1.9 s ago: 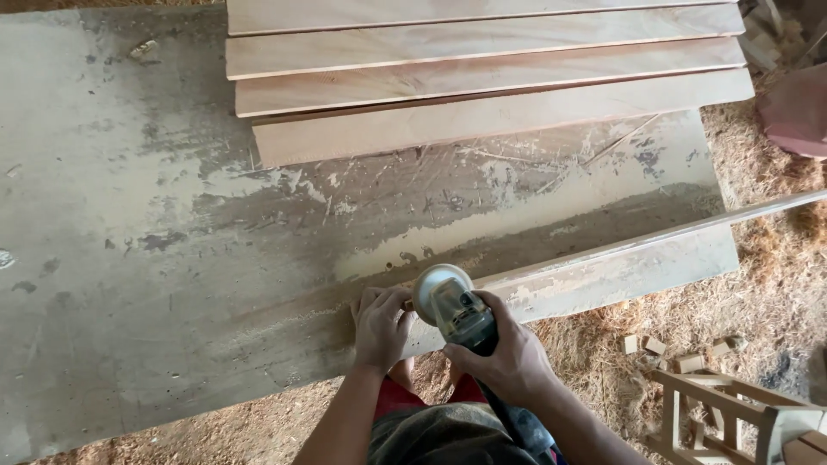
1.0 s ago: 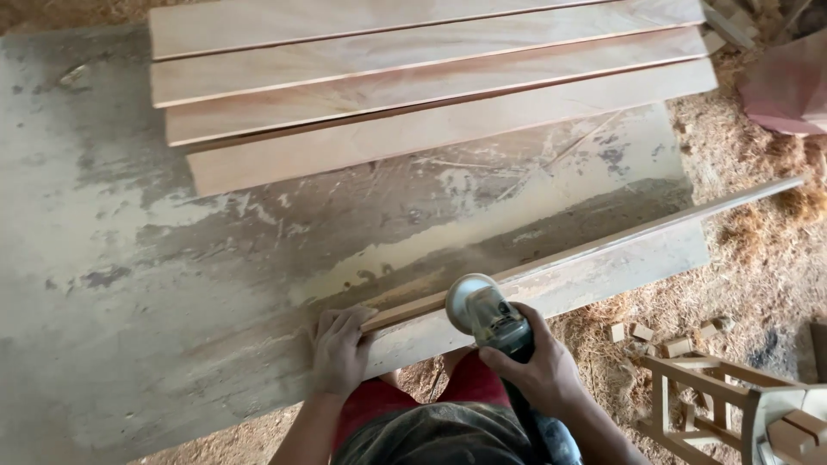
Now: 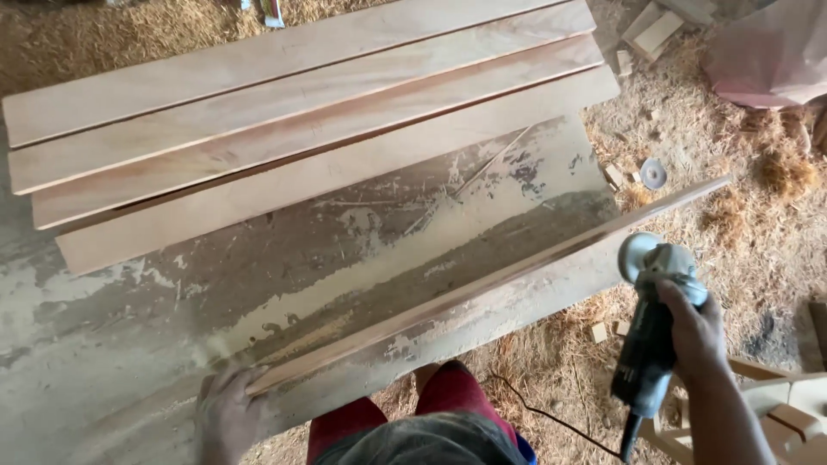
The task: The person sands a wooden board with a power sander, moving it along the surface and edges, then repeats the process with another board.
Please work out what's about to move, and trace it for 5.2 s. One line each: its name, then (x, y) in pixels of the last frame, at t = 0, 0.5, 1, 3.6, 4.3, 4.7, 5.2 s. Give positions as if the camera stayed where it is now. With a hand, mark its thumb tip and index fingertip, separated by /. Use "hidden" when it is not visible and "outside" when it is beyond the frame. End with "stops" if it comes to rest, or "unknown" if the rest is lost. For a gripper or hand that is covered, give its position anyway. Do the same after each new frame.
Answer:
handheld angle grinder sander: (656, 316) (546, 380) (375, 398) (542, 326) (623, 344) (582, 384) (565, 407)
long narrow wooden board with grooved edge: (498, 280) (363, 338) (331, 350) hidden hidden hidden (405, 320)
left hand: (264, 397)/(258, 371) (161, 444)/(157, 411) (259, 393)/(254, 376) unknown
right hand: (661, 289)/(668, 284) (535, 369)/(563, 338) (347, 418)/(400, 348) (520, 338)/(540, 294) (629, 320)/(634, 316) (575, 367)/(591, 355) (556, 404)/(581, 388)

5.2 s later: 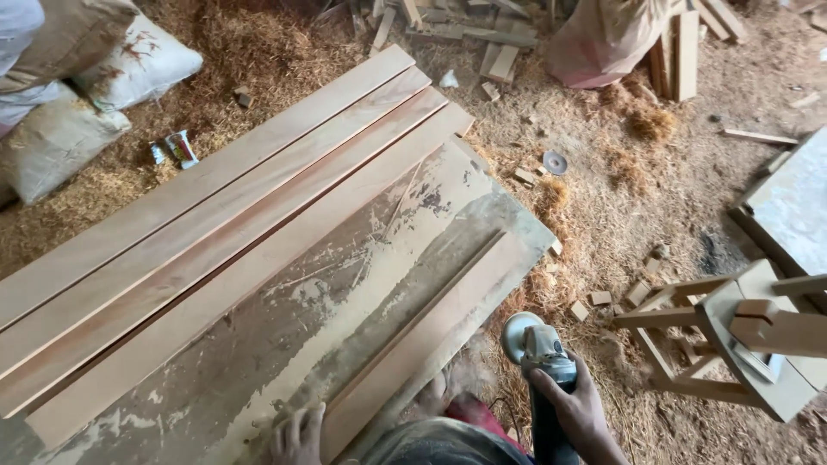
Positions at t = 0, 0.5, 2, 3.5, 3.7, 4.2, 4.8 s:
handheld angle grinder sander: (548, 375) (555, 392) (536, 358) outside outside outside (401, 412)
long narrow wooden board with grooved edge: (394, 364) (397, 357) (312, 385) (387, 305) (389, 304) (397, 295) (420, 286)
left hand: (352, 451)/(322, 399) (357, 425)/(331, 384) (265, 460)/(238, 412) (274, 430)/(304, 407) (274, 431)/(306, 409) (276, 427)/(303, 411) (263, 452)/(297, 418)
right hand: (536, 375)/(557, 353) (542, 400)/(565, 375) (529, 368)/(547, 333) outside outside outside/(331, 460) (396, 448)/(394, 381)

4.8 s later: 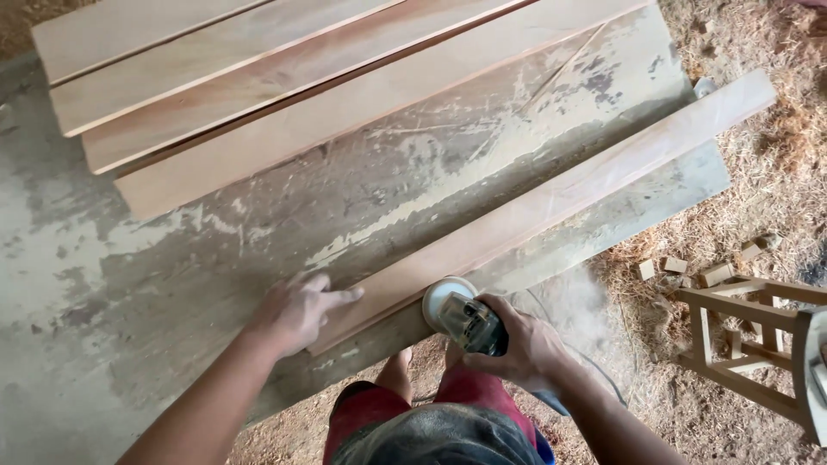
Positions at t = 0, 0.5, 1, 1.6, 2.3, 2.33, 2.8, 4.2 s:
handheld angle grinder sander: (481, 331) (587, 281) (694, 304) (513, 338) (367, 386) (367, 386) (395, 373) (660, 292)
long narrow wooden board with grooved edge: (549, 207) (540, 208) (548, 210) (374, 283) (340, 308) (340, 308) (325, 321) (341, 312)
left hand: (323, 310)/(364, 291) (321, 327)/(354, 304) (432, 307)/(432, 258) (281, 360)/(263, 306) (341, 305)/(335, 282) (342, 304)/(335, 282) (336, 312)/(327, 290) (308, 323)/(303, 303)
right hand: (469, 364)/(478, 296) (567, 307)/(574, 251) (674, 286)/(710, 257) (498, 368)/(516, 303) (360, 428)/(376, 346) (358, 428)/(373, 346) (384, 407)/(399, 332) (636, 290)/(658, 251)

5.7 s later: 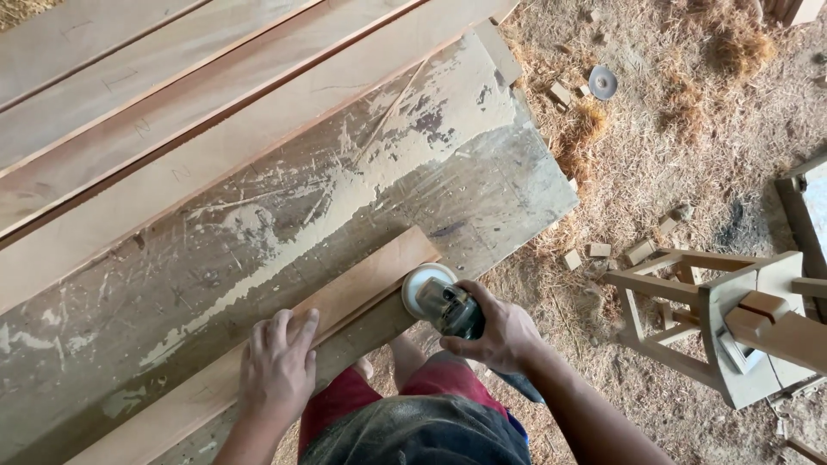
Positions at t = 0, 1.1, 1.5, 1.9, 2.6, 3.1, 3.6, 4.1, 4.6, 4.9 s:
handheld angle grinder sander: (463, 318) (485, 315) (539, 342) (541, 355) (478, 304) (399, 275) (394, 283) (394, 281) (375, 292) (352, 307)
long narrow wooden board with grooved edge: (226, 387) (224, 386) (224, 383) (209, 381) (111, 432) (143, 424) (148, 422) (151, 418) (145, 422) (135, 426)
left hand: (313, 352)/(312, 308) (315, 351)/(311, 306) (314, 347)/(302, 288) (294, 338)/(295, 300) (252, 373)/(221, 357) (251, 381)/(230, 365) stops
right hand: (448, 347)/(458, 286) (463, 340)/(479, 283) (517, 352)/(540, 302) (526, 352)/(551, 312) (459, 327)/(481, 255) (400, 311)/(380, 238) (407, 317)/(371, 252) (409, 317)/(372, 254) (389, 329)/(353, 264) (369, 344)/(333, 276)

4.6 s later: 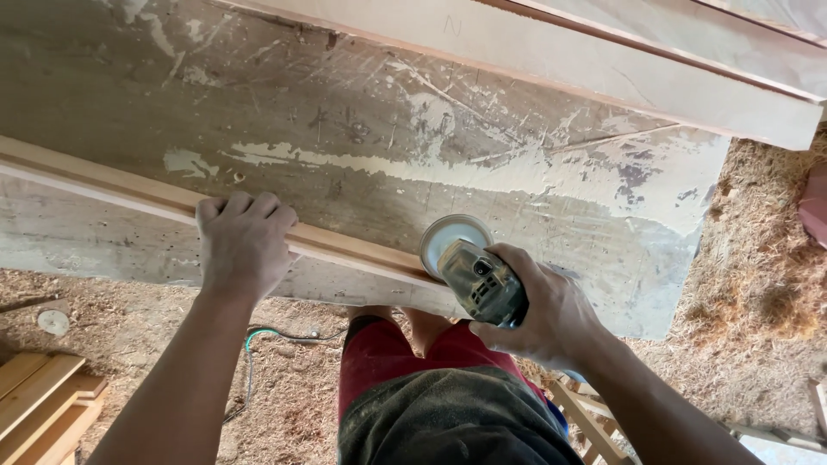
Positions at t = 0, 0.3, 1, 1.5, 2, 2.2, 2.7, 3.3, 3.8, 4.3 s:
handheld angle grinder sander: (490, 289) (462, 284) (540, 309) (588, 348) (575, 376) (547, 367) (470, 326) (510, 333) (556, 384) (481, 321)
long narrow wooden board with grooved edge: (174, 204) (164, 200) (192, 204) (196, 197) (213, 189) (218, 192) (216, 195) (218, 198) (208, 192) (198, 180)
left hand: (293, 254)/(286, 219) (294, 255)/(288, 221) (297, 254)/(288, 219) (293, 253)/(293, 215) (343, 248)/(323, 200) (342, 228)/(316, 184) (349, 233)/(312, 183) (344, 236)/(308, 180) (345, 231)/(310, 179) (346, 223)/(314, 176)
right hand: (478, 332)/(487, 247) (453, 330)/(463, 241) (522, 346)/(535, 266) (562, 372)/(594, 313) (551, 383)/(591, 334) (525, 383)/(569, 332) (446, 351)/(482, 294) (488, 356)/(520, 304) (537, 384)/(575, 347) (460, 350)/(499, 296)

